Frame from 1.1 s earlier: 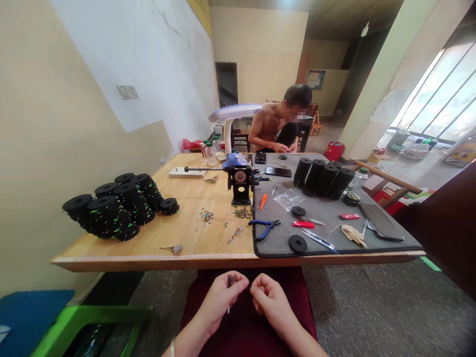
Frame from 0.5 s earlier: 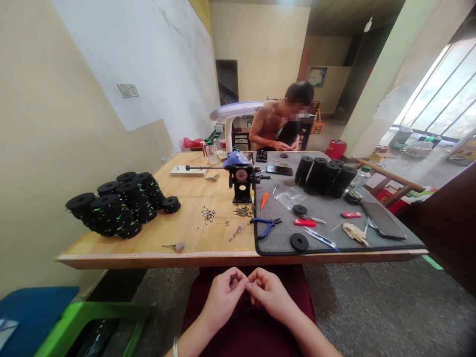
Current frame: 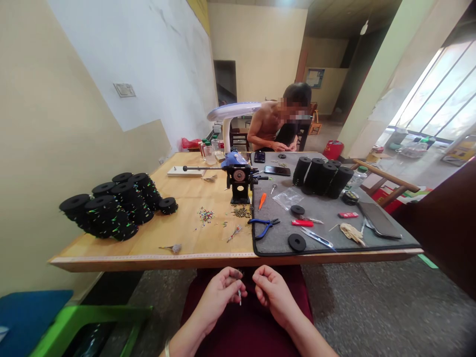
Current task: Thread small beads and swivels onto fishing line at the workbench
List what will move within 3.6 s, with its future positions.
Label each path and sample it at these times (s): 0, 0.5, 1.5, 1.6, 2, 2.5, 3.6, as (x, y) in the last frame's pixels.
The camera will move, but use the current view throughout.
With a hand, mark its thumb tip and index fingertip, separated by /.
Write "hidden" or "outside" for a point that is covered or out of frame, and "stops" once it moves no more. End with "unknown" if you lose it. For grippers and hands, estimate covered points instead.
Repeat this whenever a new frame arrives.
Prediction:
left hand: (245, 280)/(241, 277) (251, 284)/(240, 288) (251, 285)/(243, 287) (250, 284)/(246, 284) (247, 279)/(244, 283) stops
right hand: (253, 272)/(257, 279) (247, 276)/(252, 283) (246, 280)/(251, 285) (246, 278)/(252, 284) (248, 278)/(252, 287) (245, 284)/(250, 292) (245, 283)/(250, 292)

